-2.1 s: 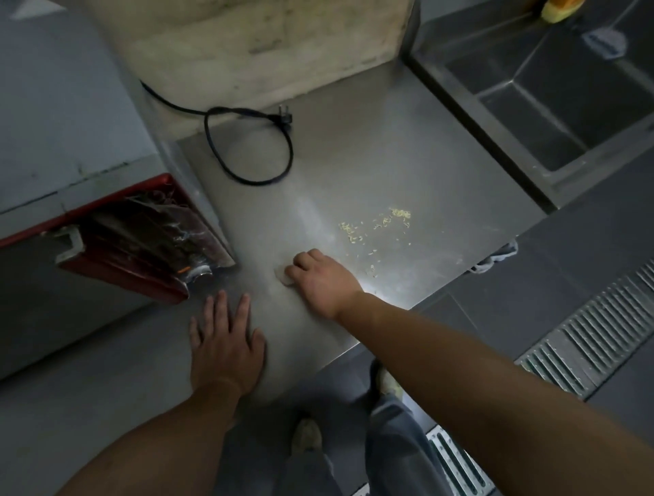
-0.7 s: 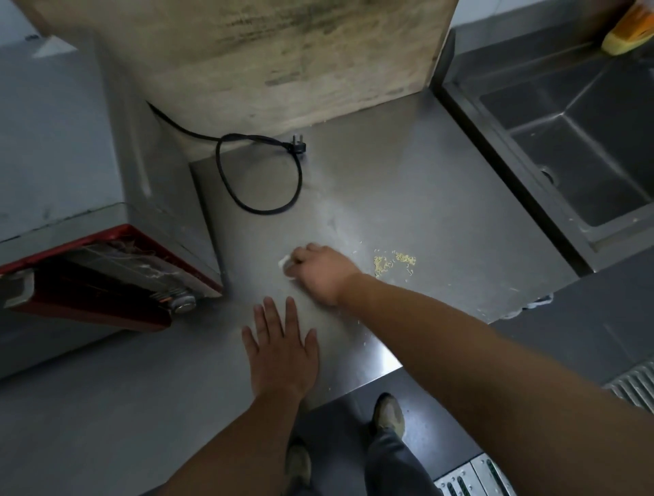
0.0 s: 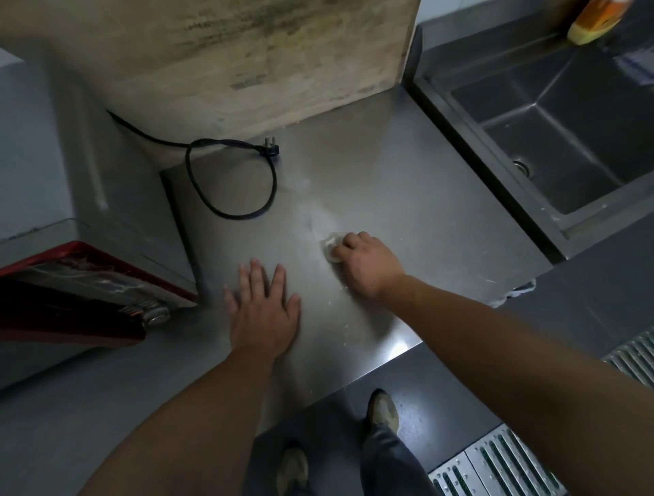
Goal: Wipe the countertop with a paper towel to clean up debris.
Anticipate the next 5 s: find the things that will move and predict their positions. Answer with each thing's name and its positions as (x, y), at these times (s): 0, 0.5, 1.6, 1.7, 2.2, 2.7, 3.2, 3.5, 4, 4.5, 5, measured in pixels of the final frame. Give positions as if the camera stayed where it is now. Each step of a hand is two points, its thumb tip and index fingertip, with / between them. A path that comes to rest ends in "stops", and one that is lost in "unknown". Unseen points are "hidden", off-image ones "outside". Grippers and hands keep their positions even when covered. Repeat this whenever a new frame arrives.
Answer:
white paper towel: (332, 248) (411, 207) (369, 256) (361, 259) (353, 276) (355, 258) (333, 311) (319, 290) (314, 310) (287, 365) (340, 348)
yellow crumbs: (370, 263) (370, 263) (359, 292) (355, 300) (344, 323) (361, 319) (345, 337) (336, 334) (348, 331) (360, 328) (360, 328)
left hand: (294, 292)/(276, 263) (326, 263)/(313, 234) (322, 264)/(313, 234) (320, 264)/(312, 234) (318, 264)/(314, 236) (309, 270)/(311, 241) (304, 270)/(303, 240) stops
right hand: (351, 273)/(340, 257) (420, 218)/(415, 208) (380, 275)/(372, 261) (372, 275)/(365, 261) (368, 297)/(354, 279) (366, 270)/(360, 262) (352, 330)/(336, 316) (335, 308)/(322, 294) (331, 318)/(316, 305) (303, 369)/(289, 363) (351, 356)/(347, 357)

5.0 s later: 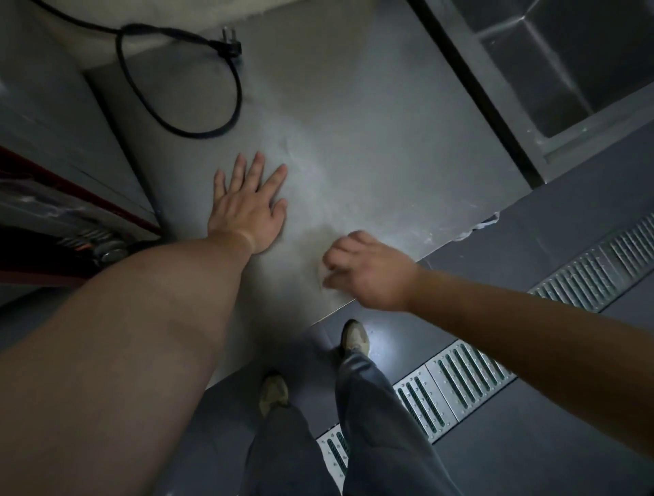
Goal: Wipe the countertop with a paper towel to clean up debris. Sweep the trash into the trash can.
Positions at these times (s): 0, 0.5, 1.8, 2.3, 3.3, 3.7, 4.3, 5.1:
white paper towel: (327, 276) (415, 211) (399, 202) (465, 173) (415, 248) (421, 301) (599, 380) (644, 307)
left hand: (283, 198)/(279, 165) (283, 196)/(280, 163) (281, 197)/(278, 164) (282, 197)/(278, 164) (272, 208)/(270, 201) (327, 259)/(336, 252) (523, 347)/(522, 332) (605, 274)/(587, 258)
right hand: (339, 283)/(334, 285) (418, 231)/(415, 215) (405, 220)/(402, 204) (468, 193)/(471, 187) (420, 255)/(413, 251) (435, 323)/(437, 329) (608, 387)/(609, 396) (652, 312)/(644, 318)

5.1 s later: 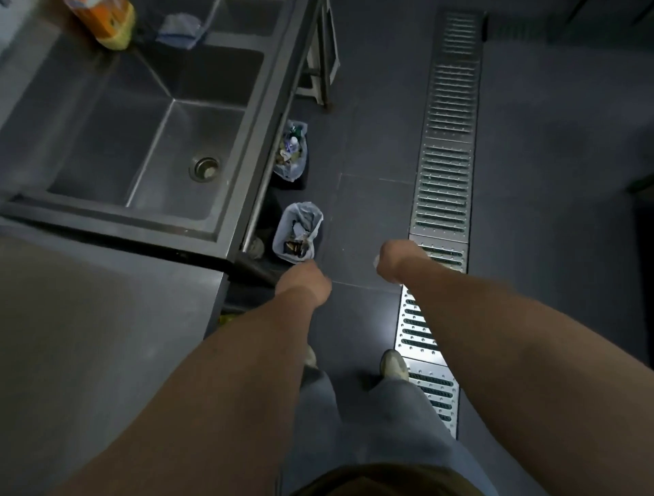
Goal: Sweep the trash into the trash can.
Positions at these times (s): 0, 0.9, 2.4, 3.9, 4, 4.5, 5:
white paper towel: (377, 262) (341, 247) (345, 256) (338, 267) (337, 266) (332, 266) (343, 247)
small trash can with white liner: (297, 233) (297, 230) (329, 271) (332, 280) (334, 273) (335, 274) (339, 286)
left hand: (323, 276)/(312, 267) (292, 249)/(274, 247) (305, 271)/(298, 252) (306, 277)/(301, 262) (308, 279)/(301, 259) (305, 275)/(301, 260) (308, 287)/(306, 268)
right hand: (382, 263)/(387, 266) (343, 249)/(342, 244) (346, 260)/(349, 255) (340, 273)/(338, 265) (338, 274)/(337, 266) (334, 272)/(333, 265) (345, 252)/(343, 244)

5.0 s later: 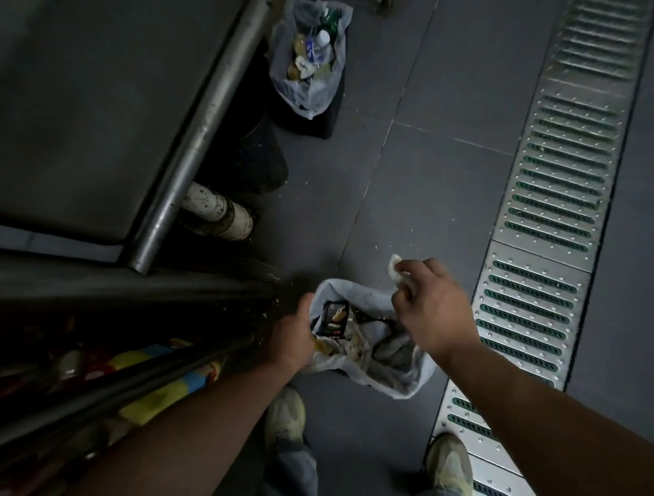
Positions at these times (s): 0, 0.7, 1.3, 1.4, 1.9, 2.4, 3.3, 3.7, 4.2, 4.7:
small trash can with white liner: (368, 337) hidden hidden hidden hidden hidden hidden hidden outside outside
left hand: (306, 329)/(309, 290) outside unknown

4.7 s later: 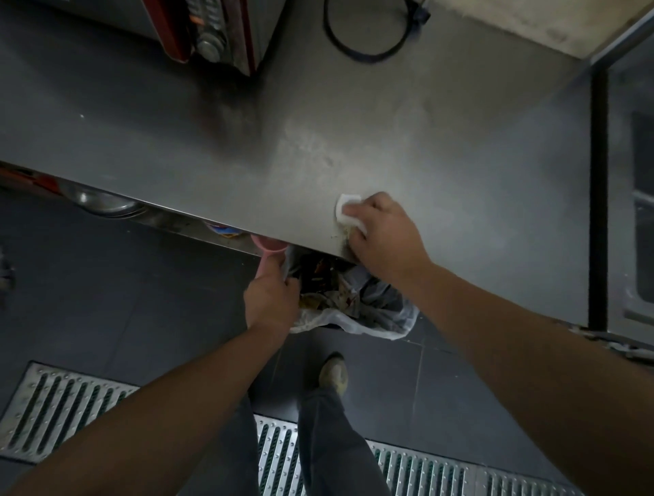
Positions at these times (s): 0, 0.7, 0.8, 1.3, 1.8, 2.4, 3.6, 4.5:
white paper towel: (348, 211) (321, 227) (308, 272) (385, 211) (395, 188) (368, 316) outside (546, 391)
small trash can with white liner: (349, 295) (333, 296) (334, 292) (344, 299) (349, 302) (332, 323) (514, 409) (464, 320)
left hand: (289, 280)/(282, 260) (278, 274)/(273, 254) (279, 273)/(274, 252) (281, 275)/(275, 252) (284, 283)/(278, 260) (279, 305)/(276, 283) (574, 437)/(567, 417) (480, 325)/(472, 313)
right hand: (355, 231)/(347, 209) (334, 248)/(323, 229) (326, 292)/(313, 276) (391, 230)/(389, 209) (408, 205)/(402, 186) (370, 340)/(371, 320) outside (545, 400)/(547, 393)

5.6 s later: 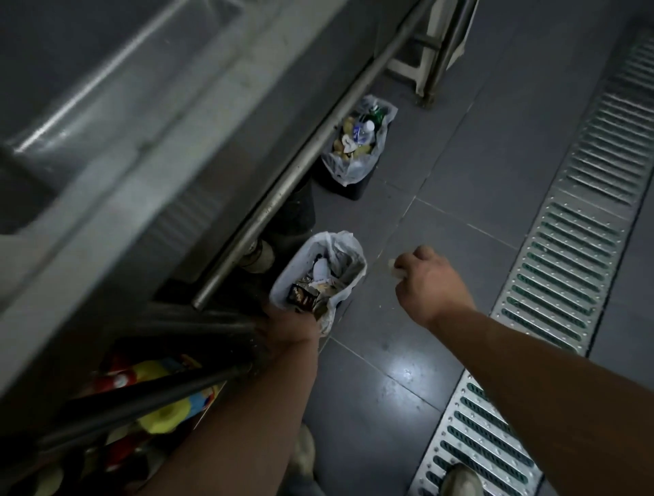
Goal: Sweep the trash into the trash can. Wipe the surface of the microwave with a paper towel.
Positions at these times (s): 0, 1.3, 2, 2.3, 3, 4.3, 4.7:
small trash can with white liner: (320, 278) (315, 295) (315, 295) hidden hidden hidden hidden

